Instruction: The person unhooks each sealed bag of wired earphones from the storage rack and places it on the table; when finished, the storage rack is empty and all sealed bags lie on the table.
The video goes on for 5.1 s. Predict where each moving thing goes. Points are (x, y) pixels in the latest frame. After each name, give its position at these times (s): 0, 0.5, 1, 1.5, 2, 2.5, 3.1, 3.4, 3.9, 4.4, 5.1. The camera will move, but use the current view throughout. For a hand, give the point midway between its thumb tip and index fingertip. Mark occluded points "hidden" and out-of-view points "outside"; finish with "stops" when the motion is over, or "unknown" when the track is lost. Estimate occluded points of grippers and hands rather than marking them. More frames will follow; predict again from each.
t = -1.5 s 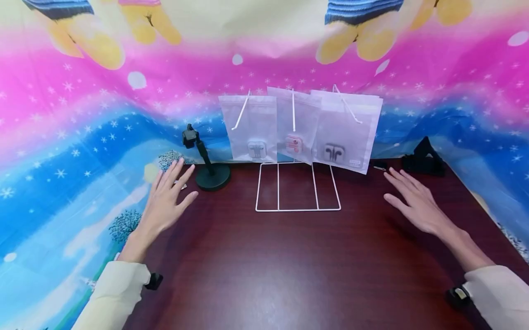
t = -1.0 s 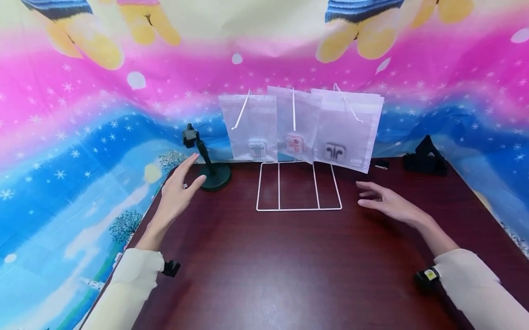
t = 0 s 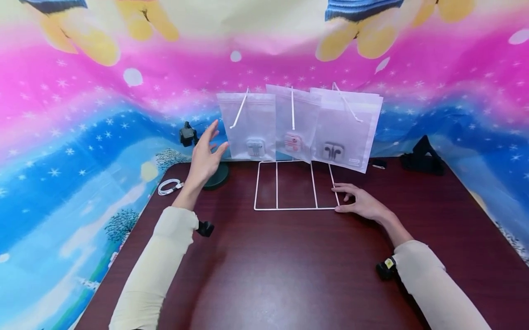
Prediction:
sealed bag with blue earphones: (249, 126) (249, 126) (252, 126) (248, 128) (246, 135) (242, 147) (239, 157) (237, 161) (235, 165) (227, 179) (213, 198)
left hand: (219, 131) (216, 113) (216, 101) (219, 107) (215, 112) (210, 120) (204, 127) (202, 130) (199, 133) (188, 146) (179, 166)

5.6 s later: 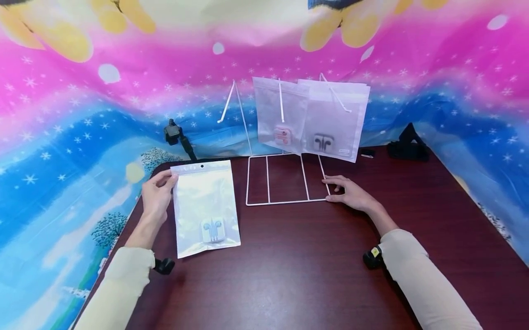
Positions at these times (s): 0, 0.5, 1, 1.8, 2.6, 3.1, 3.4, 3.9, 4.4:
sealed bag with blue earphones: (205, 208) (212, 216) (217, 221) (221, 223) (232, 227) stops
left hand: (172, 172) (183, 182) (191, 189) (192, 188) (197, 164) (224, 144) (238, 132) (250, 111) (255, 95)

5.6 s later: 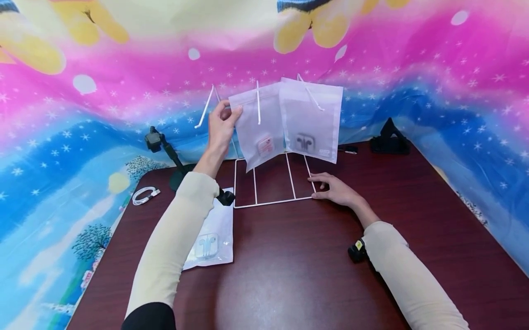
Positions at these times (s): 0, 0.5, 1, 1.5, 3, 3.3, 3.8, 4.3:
sealed bag with pink earphones: (259, 125) (257, 136) (254, 146) (255, 155) (183, 200) (156, 210) (126, 225) (119, 239)
left hand: (237, 105) (233, 111) (231, 117) (229, 125) (147, 167) (118, 177) (85, 190) (84, 198)

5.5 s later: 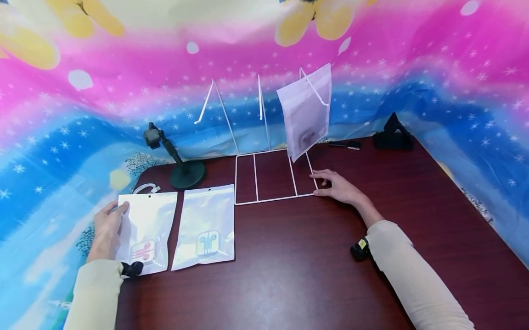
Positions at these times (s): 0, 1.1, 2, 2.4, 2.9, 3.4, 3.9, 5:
left hand: (120, 200) (127, 196) (215, 176) (232, 184) (233, 189) stops
right hand: (308, 183) (308, 184) (308, 183) (307, 183) (307, 183) (307, 184) (320, 145) (331, 102)

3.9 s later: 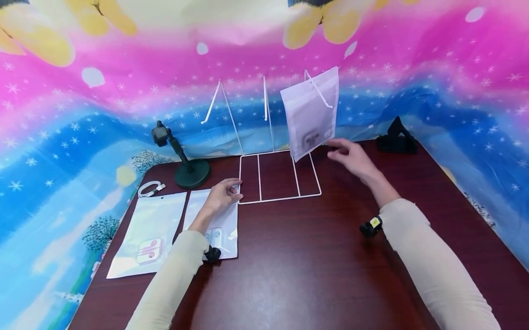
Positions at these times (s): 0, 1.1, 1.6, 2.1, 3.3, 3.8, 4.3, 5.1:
sealed bag with black earphones: (312, 114) (317, 119) (323, 134) (328, 145) (359, 175) (369, 183) (367, 188) (359, 194)
right hand: (324, 147) (336, 104) (341, 107) (348, 117) (376, 139) (384, 150) (381, 155) (371, 162)

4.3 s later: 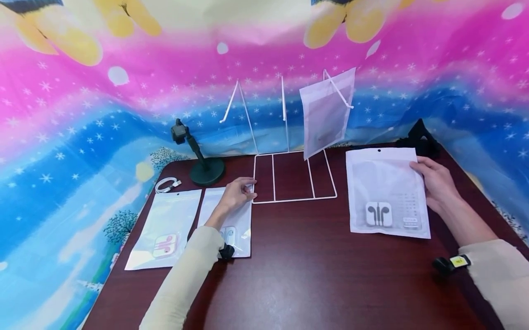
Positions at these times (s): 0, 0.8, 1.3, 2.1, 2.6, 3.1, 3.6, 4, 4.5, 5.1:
sealed bag with black earphones: (386, 192) (377, 198) (373, 199) stops
sealed bag with green earphones: (327, 113) (327, 113) (327, 113) (327, 113) (327, 113) (327, 113) (327, 113) (328, 114) (333, 121) (345, 135)
right hand: (402, 158) (391, 165) (389, 164) (390, 151) (373, 129) (358, 105) (352, 97) (352, 93) (352, 95) (365, 105)

